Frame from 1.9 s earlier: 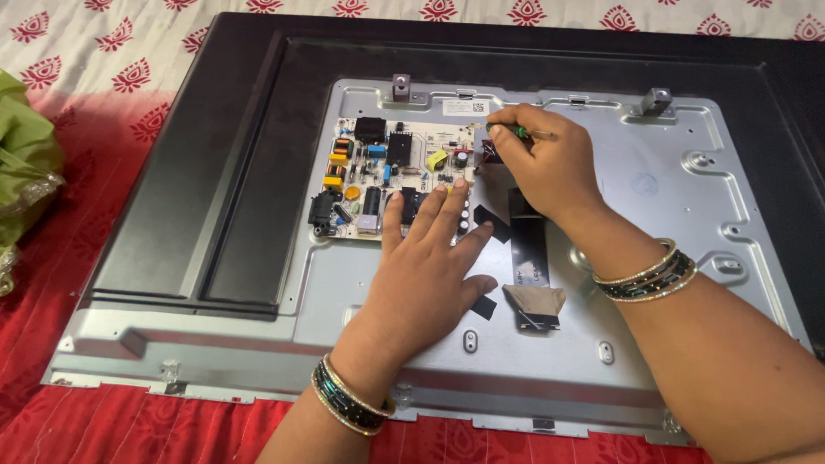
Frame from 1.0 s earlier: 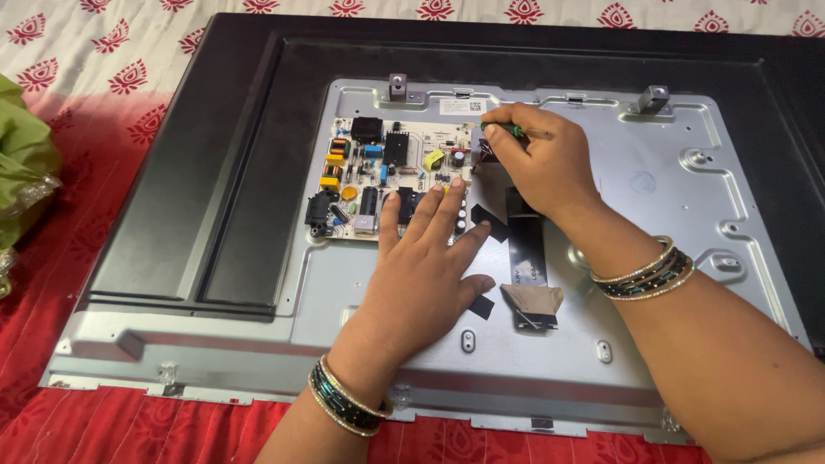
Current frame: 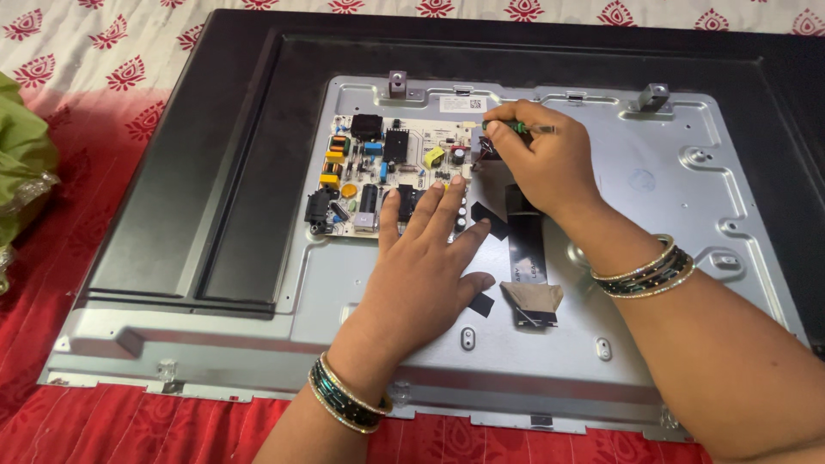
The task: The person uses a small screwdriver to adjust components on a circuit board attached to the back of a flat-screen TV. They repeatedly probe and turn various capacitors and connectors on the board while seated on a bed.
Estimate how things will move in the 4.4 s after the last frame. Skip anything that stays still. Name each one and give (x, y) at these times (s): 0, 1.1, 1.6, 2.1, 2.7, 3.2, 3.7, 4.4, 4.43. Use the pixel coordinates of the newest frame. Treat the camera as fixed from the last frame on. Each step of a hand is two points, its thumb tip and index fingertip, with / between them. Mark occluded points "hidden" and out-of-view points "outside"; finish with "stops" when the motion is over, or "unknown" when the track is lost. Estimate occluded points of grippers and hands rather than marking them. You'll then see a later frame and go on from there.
small green-handled screwdriver: (516, 128) (497, 140) (510, 125) (519, 123) (506, 138) (500, 148) (510, 144) (455, 140) (452, 139)
left hand: (488, 278)/(482, 225) (489, 279)/(483, 225) (488, 279)/(484, 225) (488, 278)/(482, 223) (488, 279)/(482, 226) (487, 280)/(481, 225) (486, 277)/(484, 226) (464, 256)/(436, 186) (464, 256)/(435, 187)
right hand: (493, 129)/(489, 121) (480, 148)/(475, 127) (487, 134)/(484, 116) (495, 129)/(493, 121) (489, 144)/(483, 126) (482, 150)/(482, 131) (479, 147)/(482, 135) (462, 148)/(455, 130) (460, 148)/(453, 130)

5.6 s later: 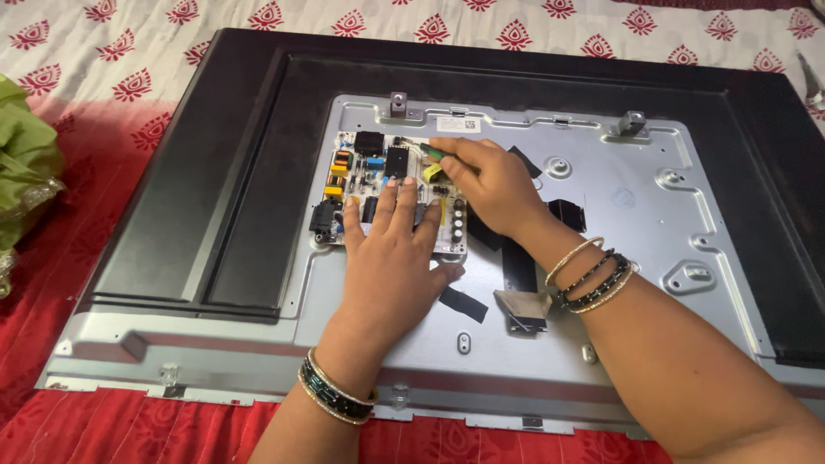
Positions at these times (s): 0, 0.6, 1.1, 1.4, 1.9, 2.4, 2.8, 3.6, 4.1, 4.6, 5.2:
small green-handled screwdriver: (436, 153) (436, 151) (437, 149) (436, 153) (436, 152) (440, 151) (437, 152) (441, 155) (463, 145) (453, 163) (432, 178)
right hand: (446, 163)/(435, 141) (448, 160)/(437, 141) (450, 157)/(438, 140) (449, 163)/(436, 142) (449, 161)/(438, 143) (453, 157)/(439, 141) (451, 165)/(439, 143) (449, 165)/(438, 144) (477, 148)/(460, 138) (467, 171)/(456, 156) (426, 195)/(429, 164)

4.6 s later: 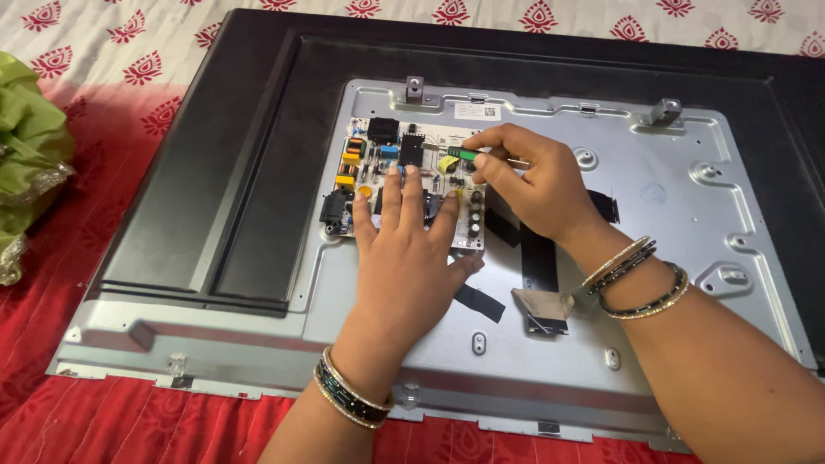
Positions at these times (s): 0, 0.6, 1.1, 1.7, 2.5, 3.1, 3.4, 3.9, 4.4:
small green-handled screwdriver: (469, 155) (446, 170) (442, 162) (433, 166) (443, 144) (436, 136) (442, 135) (432, 139) (466, 118)
left hand: (478, 258)/(451, 193) (478, 265)/(447, 186) (470, 265)/(448, 192) (419, 208)/(395, 166) stops
right hand: (483, 163)/(472, 147) (440, 189)/(444, 156) (429, 181)/(437, 153) (418, 177)/(425, 152) (446, 131)/(448, 139) (433, 133)/(440, 128) (438, 128)/(445, 130) (430, 135)/(438, 130) (445, 123)/(456, 116)

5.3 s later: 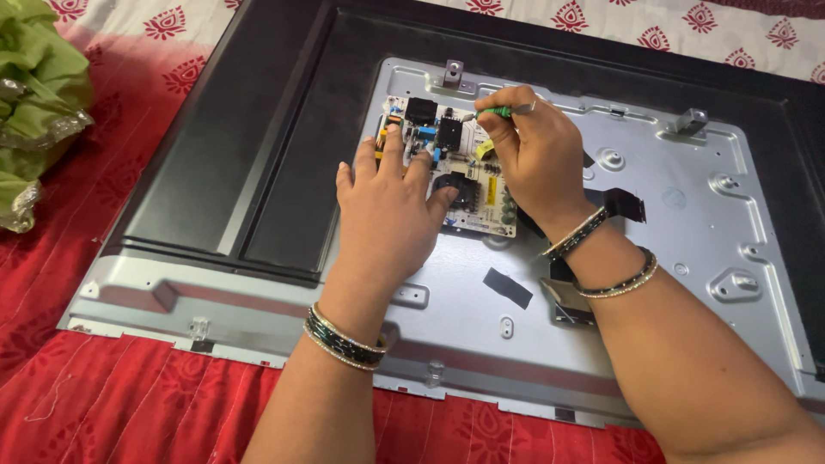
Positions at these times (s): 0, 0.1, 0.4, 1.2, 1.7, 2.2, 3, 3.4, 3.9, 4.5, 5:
small green-handled screwdriver: (499, 111) (496, 112) (496, 115) (488, 117) (507, 109) (495, 113) (498, 110) (483, 119) stops
right hand: (476, 113)/(485, 107) (472, 115)/(482, 109) (469, 118)/(485, 116) (462, 122)/(477, 113) (478, 109)/(490, 112) (468, 115)/(476, 109) (473, 111)/(480, 103) (459, 122)/(468, 111) (461, 121)/(471, 117) (456, 126)/(461, 109) (456, 124)/(468, 118)

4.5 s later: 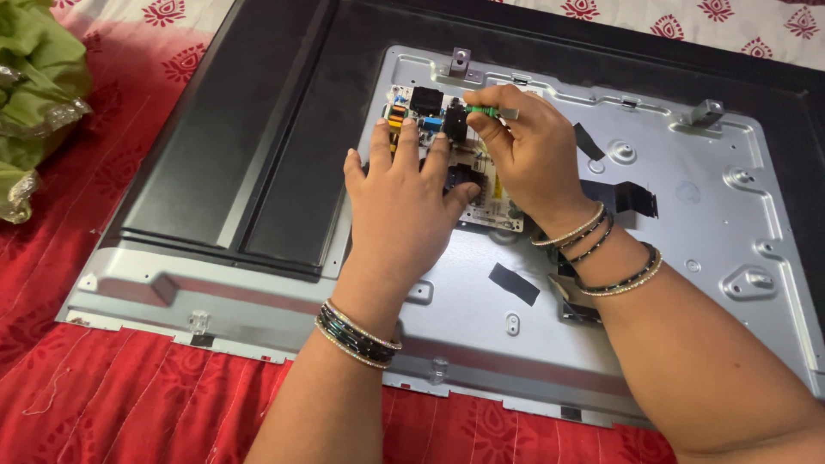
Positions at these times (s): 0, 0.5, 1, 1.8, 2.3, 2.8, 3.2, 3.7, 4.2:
small green-handled screwdriver: (489, 112) (493, 113) (504, 102) (491, 115) (489, 111) (484, 114) (481, 115) (489, 115) (570, 79)
left hand: (474, 188)/(439, 136) (474, 189)/(440, 133) (476, 189)/(439, 134) (473, 191)/(426, 130) (474, 191)/(428, 137) (474, 192)/(430, 137) (475, 194)/(429, 137) (476, 202)/(428, 137) (480, 220)/(434, 140)
right hand: (466, 118)/(472, 101) (467, 116)/(479, 110) (478, 104)/(484, 94) (466, 121)/(476, 111) (467, 115)/(470, 98) (464, 120)/(468, 100) (460, 122)/(467, 102) (464, 119)/(471, 112) (563, 68)/(550, 78)

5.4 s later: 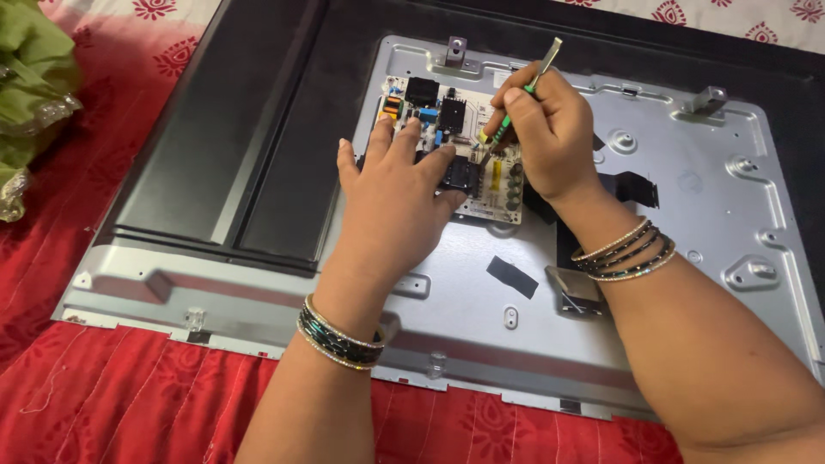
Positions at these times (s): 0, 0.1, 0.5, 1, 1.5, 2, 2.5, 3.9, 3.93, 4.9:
small green-handled screwdriver: (520, 102) (519, 101) (522, 101) (563, 77) (582, 153) (576, 154) (538, 172) (540, 206) (541, 204) (546, 193)
right hand: (518, 94)/(503, 103) (515, 94)/(501, 102) (516, 93)/(501, 102) (569, 54)/(555, 67) (560, 156)/(568, 142) (540, 161)/(553, 156) (515, 185)/(530, 171) (514, 212)/(514, 196) (514, 211)/(514, 194) (525, 203)/(517, 184)

